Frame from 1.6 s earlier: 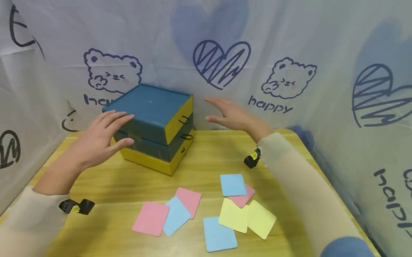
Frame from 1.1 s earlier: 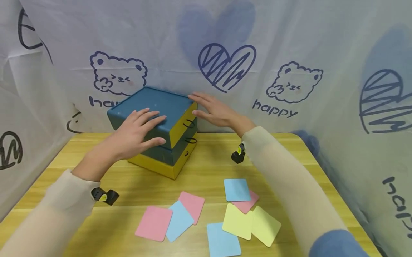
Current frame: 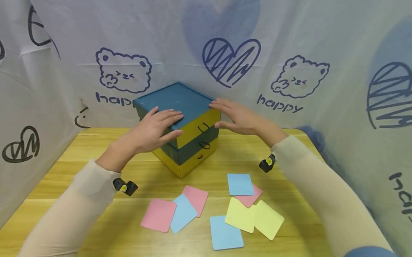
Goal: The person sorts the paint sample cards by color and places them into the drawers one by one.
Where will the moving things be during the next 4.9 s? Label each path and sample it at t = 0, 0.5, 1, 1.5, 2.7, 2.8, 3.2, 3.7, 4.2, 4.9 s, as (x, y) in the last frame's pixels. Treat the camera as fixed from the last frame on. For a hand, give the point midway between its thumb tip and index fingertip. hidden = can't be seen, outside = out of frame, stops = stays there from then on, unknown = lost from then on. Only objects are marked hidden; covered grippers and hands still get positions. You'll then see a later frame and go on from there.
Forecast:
blue and yellow drawer cabinet: (180, 127) (200, 128) (213, 129) (213, 123) stops
yellow drawer with loop handle: (200, 128) (208, 133) (215, 133) (215, 132) (216, 130) (215, 130) (216, 136) (218, 143) stops
dark blue drawer with loop handle: (199, 146) (207, 151) (213, 150) (210, 149) (210, 149) (210, 149) (210, 149) hidden hidden hidden
left hand: (182, 125) (186, 126) (191, 122) (192, 111) unknown
right hand: (210, 116) (228, 126) (239, 133) (239, 133) (214, 134) (213, 134) (214, 143) (216, 156) (226, 166) (246, 173)

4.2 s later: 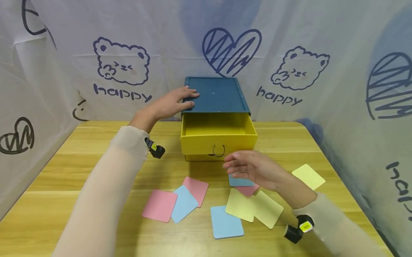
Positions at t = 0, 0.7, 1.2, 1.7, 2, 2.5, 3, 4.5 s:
light blue paint sample card: (241, 179) (241, 179) (240, 175) (248, 174) (257, 170) (275, 152) (274, 128) (227, 128)
right hand: (227, 158) (245, 165) (240, 172) (248, 173) (256, 168) (273, 152) (272, 132) (237, 127)

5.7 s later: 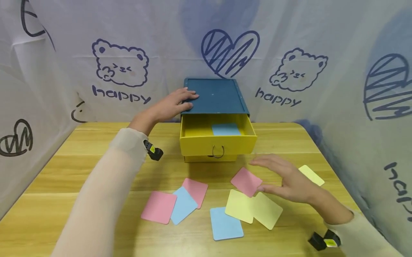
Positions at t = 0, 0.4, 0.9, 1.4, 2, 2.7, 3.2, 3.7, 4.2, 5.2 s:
light blue paint sample card: (227, 223) (227, 223) (227, 223) (228, 223) (223, 217) (222, 202) (228, 179) (223, 137) (215, 119) (207, 133)
right hand: (249, 174) (231, 196) (221, 214) (219, 220) (215, 214) (214, 198) (221, 181) (217, 140) (208, 123) (206, 124)

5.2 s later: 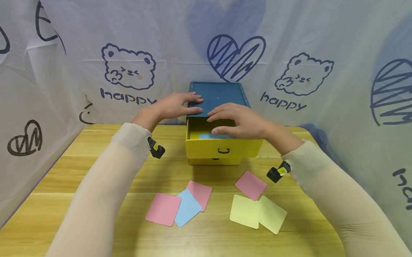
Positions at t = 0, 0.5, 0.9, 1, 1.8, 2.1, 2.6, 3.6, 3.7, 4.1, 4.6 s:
light blue paint sample card: (187, 208) (187, 208) (187, 208) (187, 208) (187, 208) (187, 208) (187, 208) (187, 209) (186, 209) (182, 206) (179, 205)
pink paint sample card: (164, 209) (164, 209) (164, 209) (164, 209) (164, 209) (164, 209) (164, 209) (159, 197) (159, 196) (157, 191) (155, 190)
pink paint sample card: (200, 194) (200, 194) (200, 194) (200, 194) (200, 194) (200, 194) (200, 194) (203, 200) (203, 200) (202, 203) (200, 203)
right hand: (210, 127) (225, 110) (229, 108) (228, 109) stops

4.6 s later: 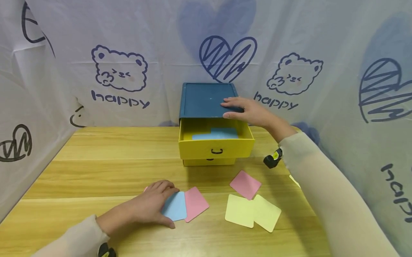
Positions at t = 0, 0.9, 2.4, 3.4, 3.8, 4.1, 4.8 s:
light blue paint sample card: (174, 206) (173, 213) (161, 173) (193, 130) (202, 130) (204, 130) (200, 131)
left hand: (178, 203) (180, 207) (169, 172) (198, 130) (206, 131) (207, 134) (208, 145)

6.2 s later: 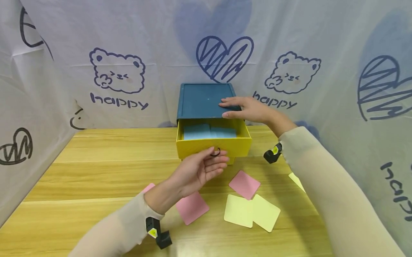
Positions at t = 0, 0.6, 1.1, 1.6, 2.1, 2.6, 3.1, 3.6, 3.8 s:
yellow drawer with loop handle: (214, 141) (212, 132) (211, 128) stops
dark blue drawer with loop handle: hidden (210, 146) (210, 146) (210, 146) (210, 144) (210, 149) (211, 158) (212, 161) (212, 161)
left hand: (218, 149) (216, 134) (215, 132) (213, 152) (211, 146) (212, 153) (213, 167) (213, 182) (206, 195)

